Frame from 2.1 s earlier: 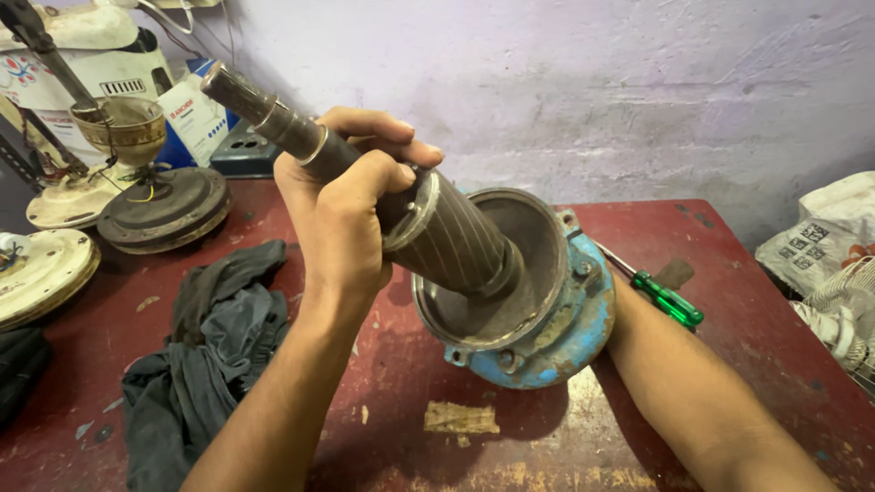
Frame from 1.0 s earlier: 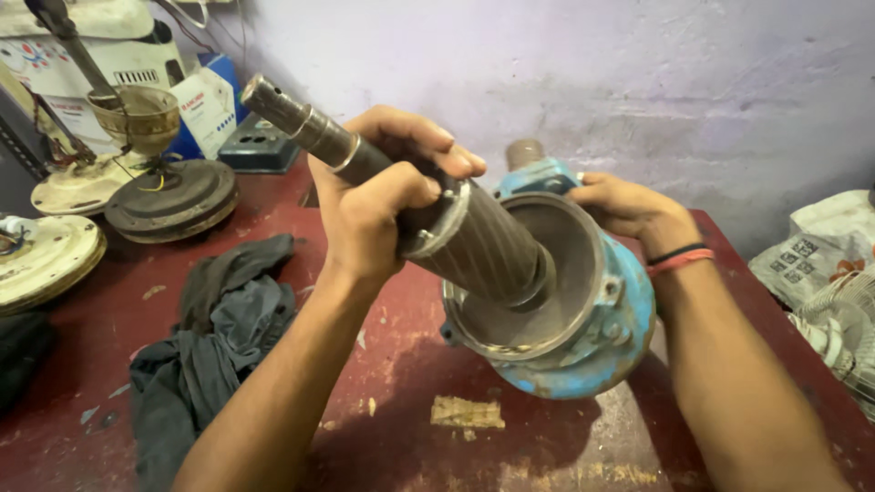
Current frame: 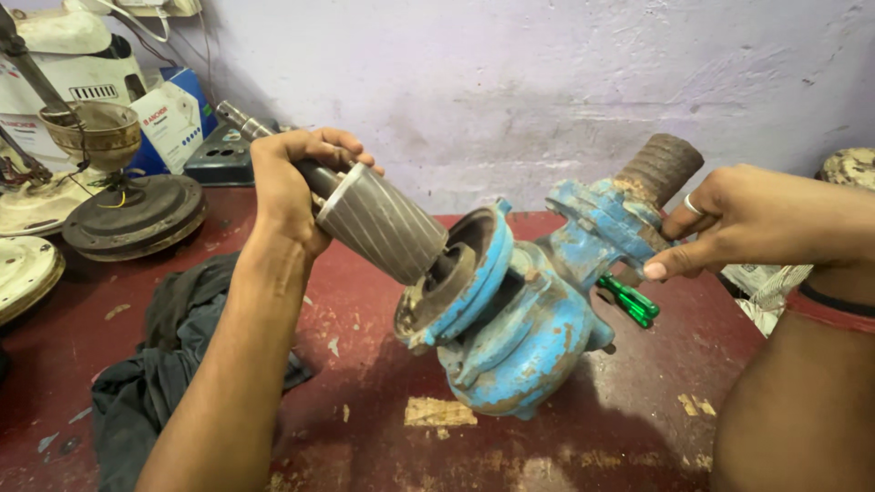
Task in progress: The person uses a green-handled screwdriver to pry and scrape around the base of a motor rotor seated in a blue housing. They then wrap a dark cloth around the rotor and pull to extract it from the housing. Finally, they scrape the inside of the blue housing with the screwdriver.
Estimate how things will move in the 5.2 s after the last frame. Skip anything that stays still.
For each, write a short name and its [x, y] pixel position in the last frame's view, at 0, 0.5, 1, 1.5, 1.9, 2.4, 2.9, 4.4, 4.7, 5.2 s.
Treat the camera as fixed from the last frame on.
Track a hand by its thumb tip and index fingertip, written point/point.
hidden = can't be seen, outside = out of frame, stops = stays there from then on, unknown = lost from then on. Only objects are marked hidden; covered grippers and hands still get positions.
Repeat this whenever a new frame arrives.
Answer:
blue pump housing with rotor: [513, 303] [497, 313] [493, 308] [478, 294] [465, 289] [453, 283] [451, 276] [460, 258] [453, 252] [449, 252]
left hand: [316, 148]/[344, 147] [309, 153]/[315, 155] [313, 145]/[322, 149] [331, 157]/[338, 158] [340, 161]/[349, 166] [351, 172]/[361, 183] [356, 176]/[370, 185] [372, 189]/[386, 209] [388, 169]/[392, 170] [413, 162]/[420, 162]
right hand: [666, 272]/[690, 266] [635, 231]/[635, 207] [632, 209]/[632, 204] [601, 141]/[605, 147] [567, 131]/[567, 125] [538, 133]/[529, 118] [515, 118]/[513, 110] [500, 94]/[513, 106] [480, 101]/[497, 103] [470, 111]/[487, 99]

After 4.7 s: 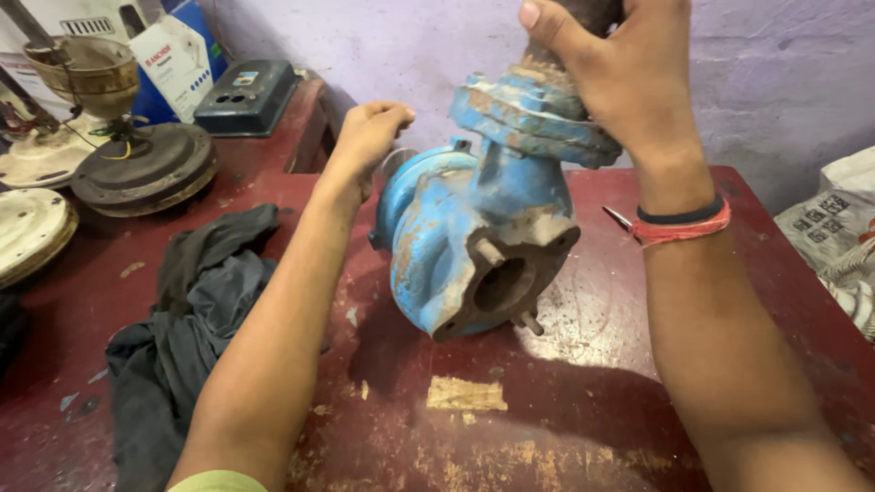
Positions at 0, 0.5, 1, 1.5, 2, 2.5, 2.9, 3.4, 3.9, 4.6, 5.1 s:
dark grey cloth: [185, 325] [185, 325] [185, 325] [228, 371] [311, 478] outside outside outside outside [547, 474] [566, 437]
green-handled screwdriver: [623, 223] [623, 223] [623, 223] [719, 253] [830, 325] [830, 325] [830, 325] [830, 325] [769, 322] hidden [294, 77]
brown sandpaper strip: [699, 269] [699, 269] [699, 269] [699, 269] [699, 269] [699, 269] hidden hidden hidden hidden [412, 72]
left hand: [408, 115]/[413, 117] [438, 105]/[446, 106] [362, 44]/[371, 23] [293, 310]/[247, 247] [338, 433]/[351, 388] [645, 430]/[589, 421] [780, 293]/[786, 189] [719, 296]/[766, 243] [721, 269]/[718, 255] [813, 258]/[826, 224] [361, 119]/[353, 83]
right hand: [532, 15]/[555, 18] [518, 27]/[542, 10] [622, 244]/[639, 216] [710, 255]/[716, 236] [617, 314]/[622, 281] [593, 435]/[572, 382] [569, 486]/[544, 374] [553, 480]/[528, 411] [556, 472]/[528, 407] outside/[505, 403] [553, 466]/[514, 395]

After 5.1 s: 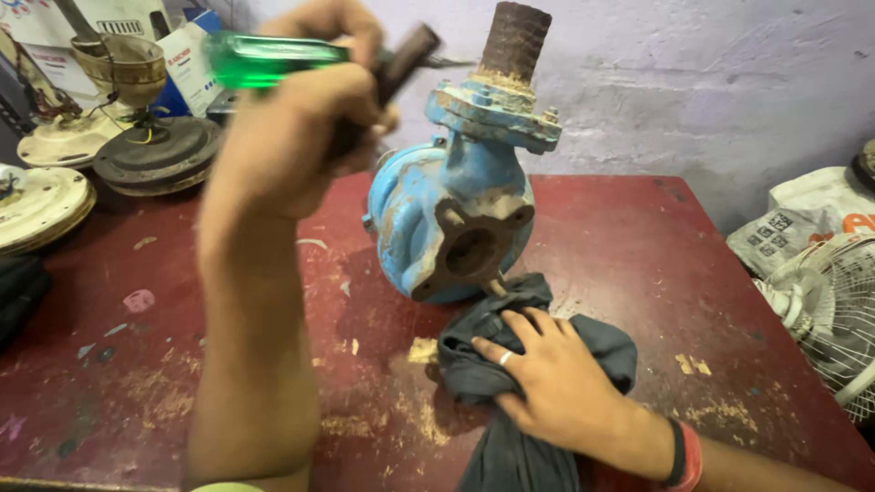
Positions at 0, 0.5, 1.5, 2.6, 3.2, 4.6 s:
dark grey cloth: [526, 383] [639, 306] [699, 194] [679, 158] [625, 232] [654, 290]
green-handled screwdriver: [321, 59] [60, 52] [180, 30] [202, 33] [254, 49] [745, 75]
brown sandpaper strip: [403, 63] [190, 22] [271, 26] [226, 15] [249, 35] [348, 94]
left hand: [367, 85]/[364, 59] [169, 36]/[161, 27] [256, 33]/[232, 12] [253, 26]/[231, 13] [308, 57]/[294, 37] [371, 130]/[395, 62]
right hand: [513, 404]/[483, 344] [641, 216]/[612, 184] [714, 133]/[724, 126] [695, 171]/[701, 150] [604, 235]/[612, 207] [634, 97]/[625, 116]

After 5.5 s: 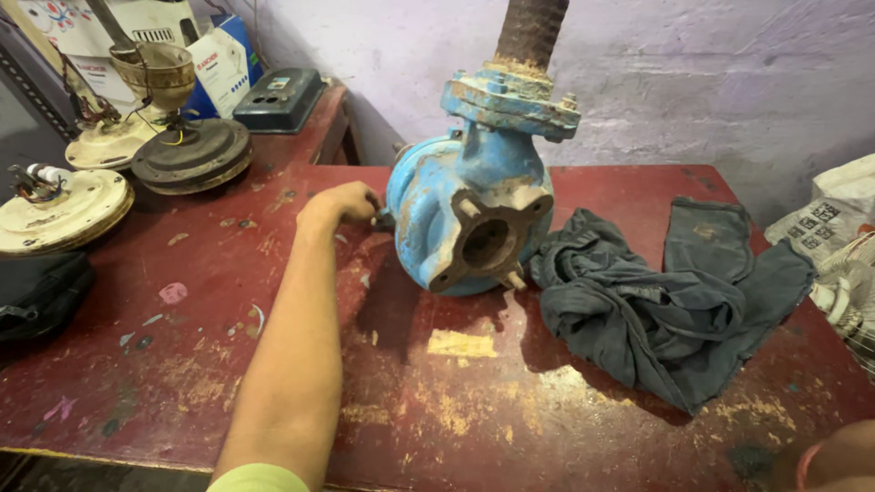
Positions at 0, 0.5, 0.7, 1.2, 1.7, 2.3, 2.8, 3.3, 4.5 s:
green-handled screwdriver: hidden hidden hidden [612, 281] [601, 288] [599, 287] [593, 293] [589, 284] [598, 285]
brown sandpaper strip: [379, 221] [362, 234] [362, 234] hidden hidden hidden hidden hidden hidden
left hand: [368, 218]/[380, 217] [370, 132]/[374, 115] [440, 93]/[442, 73] [455, 83]/[466, 79] [454, 83]/[469, 82] stops
right hand: [553, 337]/[528, 342] [568, 238]/[549, 238] [585, 207]/[581, 205] [534, 235]/[536, 229] [524, 230]/[530, 229] [528, 227]/[536, 227] [528, 231]/[536, 231] [519, 225]/[527, 223] [523, 219]/[533, 227]

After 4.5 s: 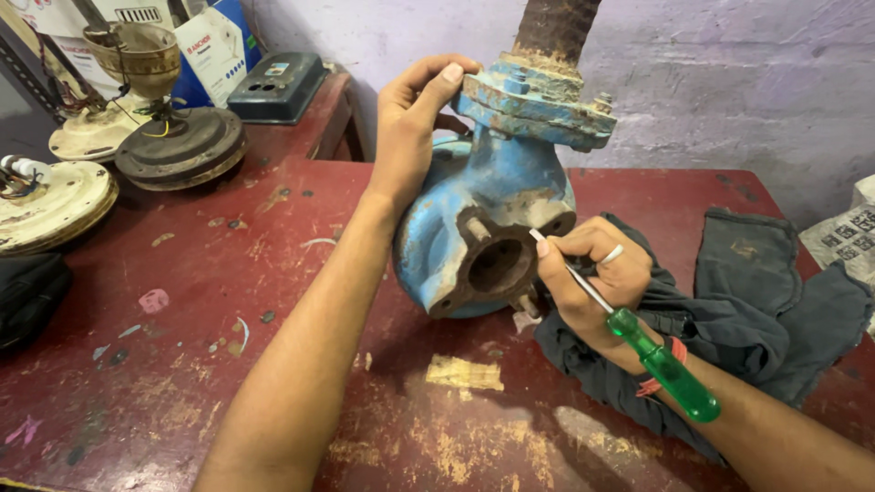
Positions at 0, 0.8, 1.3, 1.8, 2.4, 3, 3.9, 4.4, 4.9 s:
green-handled screwdriver: [626, 325] [695, 258] [654, 285] [637, 291] [631, 289] [649, 275] [650, 279] [646, 268] [646, 265]
left hand: [453, 69]/[473, 69] [455, 71]/[475, 74] [452, 70]/[472, 72] [454, 70]/[473, 73] [452, 71]/[472, 72] [451, 70]/[474, 72] [452, 71]/[474, 73] [456, 71]/[476, 66] [476, 82]/[495, 74]
right hand: [537, 239]/[549, 250] [568, 226]/[570, 229] [560, 251]/[553, 227] [551, 251]/[550, 227] [545, 244]/[547, 225] [551, 240]/[549, 228] [548, 240]/[549, 227] [554, 237]/[553, 227] [554, 226]/[555, 213]

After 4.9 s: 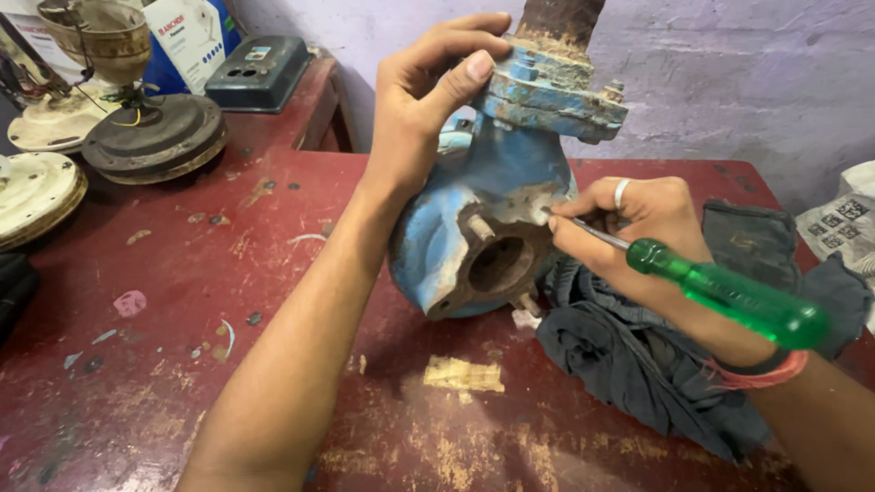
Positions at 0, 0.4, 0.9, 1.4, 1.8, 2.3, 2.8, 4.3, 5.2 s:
green-handled screwdriver: [663, 264] [677, 255] [671, 256] [678, 246] [693, 240] [687, 238] [691, 234] [713, 227] [697, 247]
left hand: [484, 65]/[502, 57] [472, 53]/[490, 59] stops
right hand: [564, 222]/[564, 209] [571, 224]/[568, 210] [569, 224]/[565, 211] [575, 215]/[568, 208] [576, 222]/[568, 211] [583, 216]/[576, 208] [582, 212]/[575, 204] [585, 212]/[585, 213] [587, 233]/[577, 217]

